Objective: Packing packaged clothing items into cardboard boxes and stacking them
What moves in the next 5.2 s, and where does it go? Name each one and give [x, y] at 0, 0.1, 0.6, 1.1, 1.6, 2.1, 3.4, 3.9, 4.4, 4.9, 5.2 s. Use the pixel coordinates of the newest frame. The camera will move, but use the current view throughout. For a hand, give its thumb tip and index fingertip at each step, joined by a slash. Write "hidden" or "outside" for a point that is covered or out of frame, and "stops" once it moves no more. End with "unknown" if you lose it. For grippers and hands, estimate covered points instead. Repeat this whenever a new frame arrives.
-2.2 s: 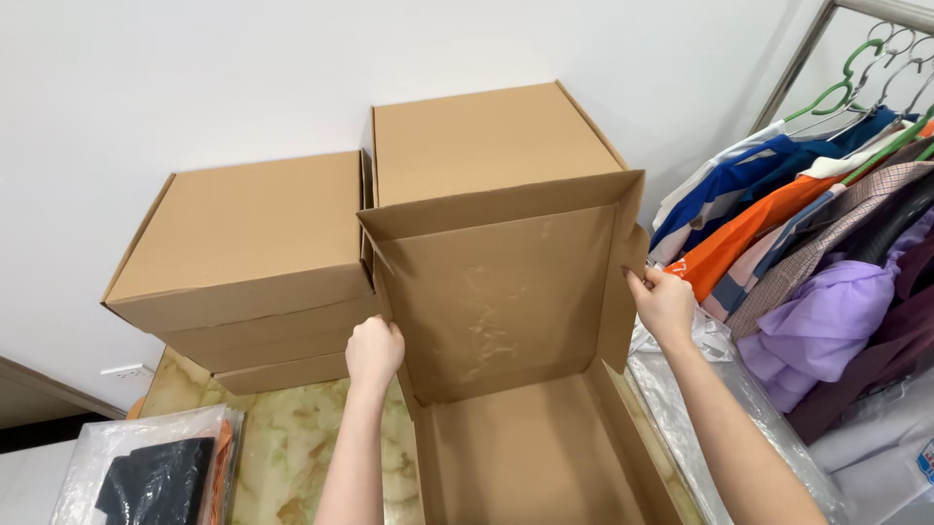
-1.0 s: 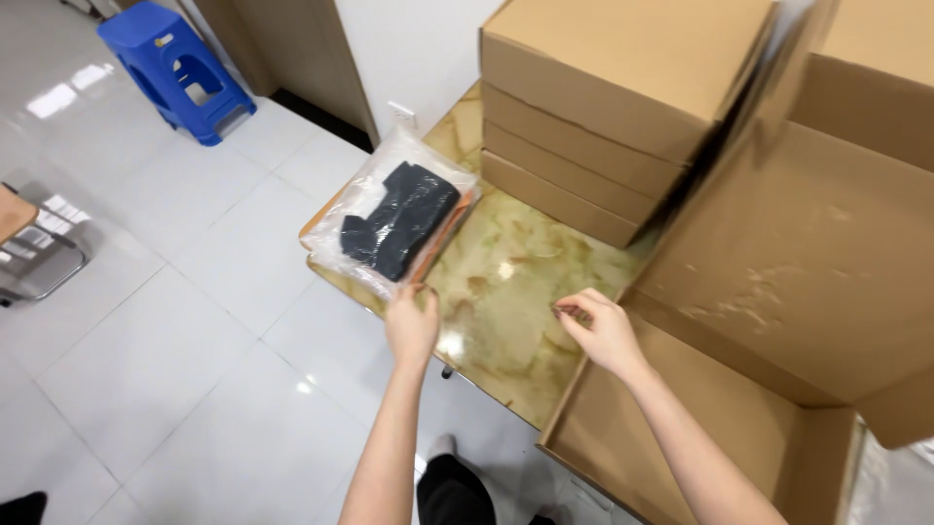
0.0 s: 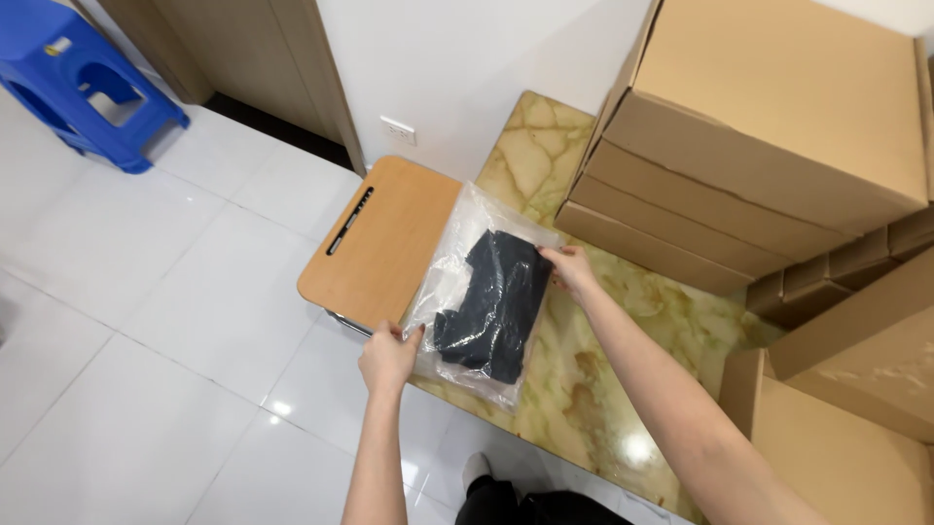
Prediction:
black garment in clear plastic bag: [485, 302] [487, 301] [497, 304] [517, 322] [516, 346] [515, 347] [748, 432] [869, 520] [858, 484] [887, 493] [887, 503]
left hand: [423, 329]/[402, 336] [432, 331]/[414, 331] [454, 340]/[452, 326] [474, 363]/[479, 350] [445, 375]/[448, 371] [485, 408]/[480, 406] [666, 369]/[650, 399] [817, 454]/[805, 462] [803, 439]/[776, 407] [863, 495]/[839, 448] outside
right hand: [539, 252]/[561, 251] [540, 252]/[562, 257] [537, 267]/[552, 281] [547, 289]/[566, 293] [549, 291]/[580, 248] [534, 286]/[538, 246] [891, 446]/[909, 476] outside outside [917, 516]/[923, 487] outside

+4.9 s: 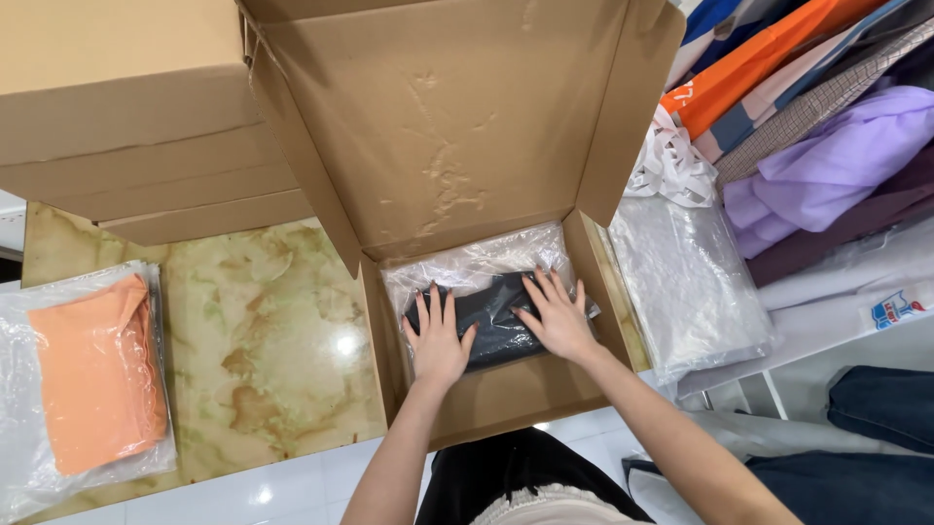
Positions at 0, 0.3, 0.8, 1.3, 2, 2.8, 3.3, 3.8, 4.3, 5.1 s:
brown cardboard mailer box: [467, 233] [467, 233] [474, 234] [517, 284] [515, 342] [503, 350] [496, 335] [495, 333] [507, 341] [485, 247]
left hand: [475, 324]/[450, 295] [400, 262]/[352, 234] [333, 194]/[324, 218] [358, 292]/[359, 293] [393, 438]/[353, 386] outside/[411, 477] [406, 515]/[418, 461] [410, 515]/[419, 457] [358, 514]/[355, 438] [273, 282]/[285, 319]
right hand: [519, 311]/[523, 280] [592, 228]/[629, 190] [611, 143]/[616, 163] [628, 239]/[628, 225] [666, 364]/[690, 314] [680, 469]/[654, 426] [658, 456]/[637, 413] [648, 435]/[630, 402] [709, 391]/[682, 349] [701, 186]/[689, 194]

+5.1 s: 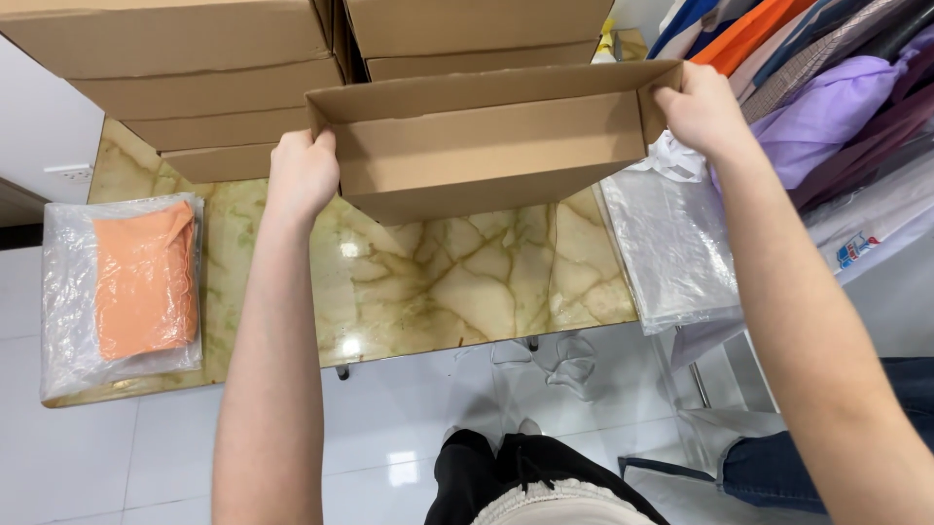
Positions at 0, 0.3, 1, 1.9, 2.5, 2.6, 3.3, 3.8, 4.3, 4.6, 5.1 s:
brown cardboard mailer box: [489, 153] [487, 147] [485, 139] [484, 137] [477, 131] [478, 130] [480, 133] [493, 223] [482, 248] stops
left hand: [320, 131]/[325, 164] [323, 109]/[326, 146] [319, 93]/[327, 141] [341, 79]/[331, 73] [451, 105]/[437, 79] [471, 103]/[457, 78] [375, 114]/[369, 91] [396, 266]/[326, 243] [408, 322]/[373, 303] [427, 330]/[399, 306] [441, 285]/[414, 260]
right hand: [667, 95]/[658, 104] [663, 87]/[654, 97] [660, 77]/[652, 89] [617, 57]/[610, 66] [524, 100]/[519, 77] [499, 103]/[491, 82] [598, 80]/[588, 74] [633, 262]/[672, 215] [604, 293]/[635, 268] [564, 315]/[583, 283] [514, 279]/[533, 239]

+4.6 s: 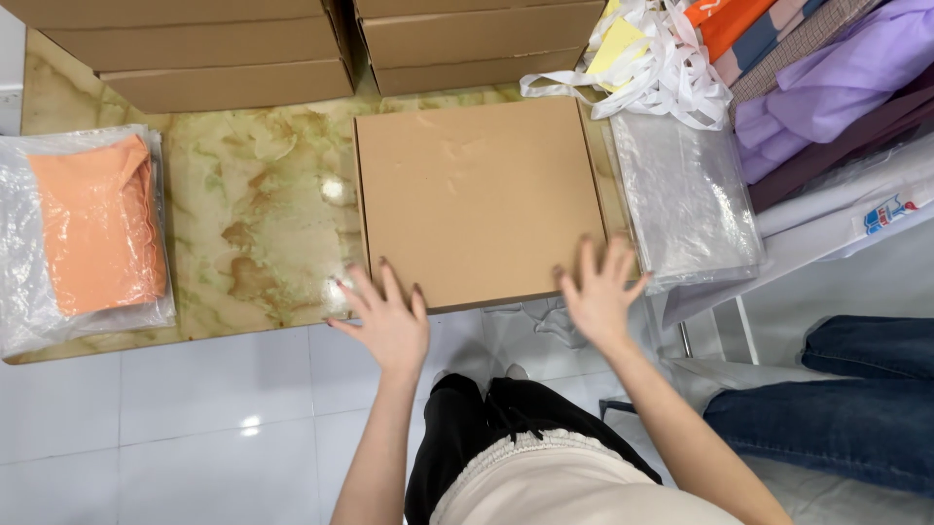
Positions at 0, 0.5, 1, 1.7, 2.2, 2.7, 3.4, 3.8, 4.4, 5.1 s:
brown cardboard mailer box: [479, 201] [478, 203] [481, 210] [481, 234] [484, 253] [488, 289] [414, 341] [175, 284] outside outside
left hand: [414, 288]/[383, 262] [429, 238]/[399, 209] [399, 287]/[363, 257] [389, 314]/[365, 297] [380, 330]/[362, 313] [373, 384]/[361, 355] outside/[247, 483] outside outside outside
right hand: [562, 273]/[584, 238] [510, 233]/[532, 189] [560, 278]/[596, 217] [570, 311]/[610, 246] [590, 316]/[597, 291] [611, 356]/[616, 322] [592, 374]/[579, 341] [461, 317]/[453, 277] [174, 32]/[218, 5] outside

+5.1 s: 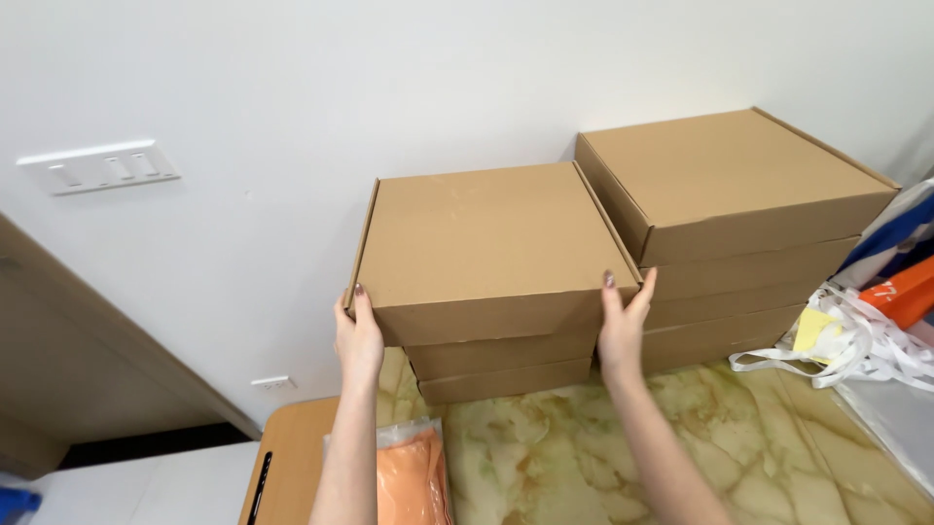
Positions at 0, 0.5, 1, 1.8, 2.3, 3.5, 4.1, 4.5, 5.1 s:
brown cardboard mailer box: [489, 245] [487, 221] [485, 207] [483, 208] [474, 211] stops
left hand: [360, 283]/[346, 292] [393, 261]/[342, 234] [451, 259]/[423, 224] [451, 268]/[417, 229] [447, 342]/[414, 298] [643, 503]/[606, 437] [824, 450]/[767, 391] [764, 311]/[714, 273] [694, 225]/[661, 199]
right hand: [608, 270]/[655, 269] [517, 273]/[561, 238] [509, 259]/[547, 219] [510, 271]/[542, 223] [524, 306]/[540, 262] [698, 490]/[710, 443] outside [917, 314]/outside [869, 198]/[874, 174]

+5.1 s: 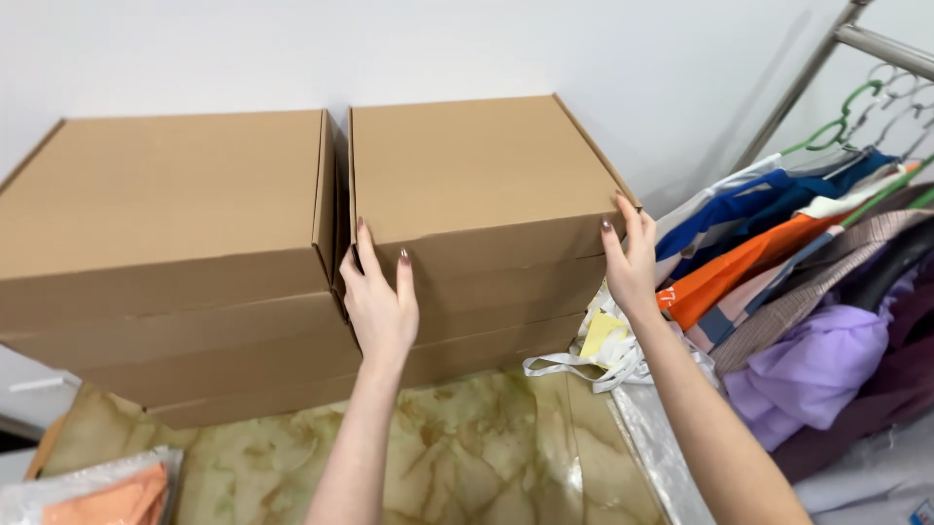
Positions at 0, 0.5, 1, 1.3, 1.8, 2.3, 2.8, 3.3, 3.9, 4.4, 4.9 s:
brown cardboard mailer box: [482, 175] [493, 214] [490, 208] [506, 262] [537, 394] outside outside [513, 497] [515, 498] [519, 514] outside
left hand: [401, 256]/[356, 222] [394, 320]/[331, 284] [386, 285]/[351, 265] [401, 388]/[357, 354] outside outside outside outside outside outside outside
right hand: [609, 223]/[619, 195] [660, 259]/[686, 222] [639, 223]/[644, 208] [683, 280]/[689, 254] [758, 468]/[767, 421] outside outside outside/[639, 524] outside outside outside

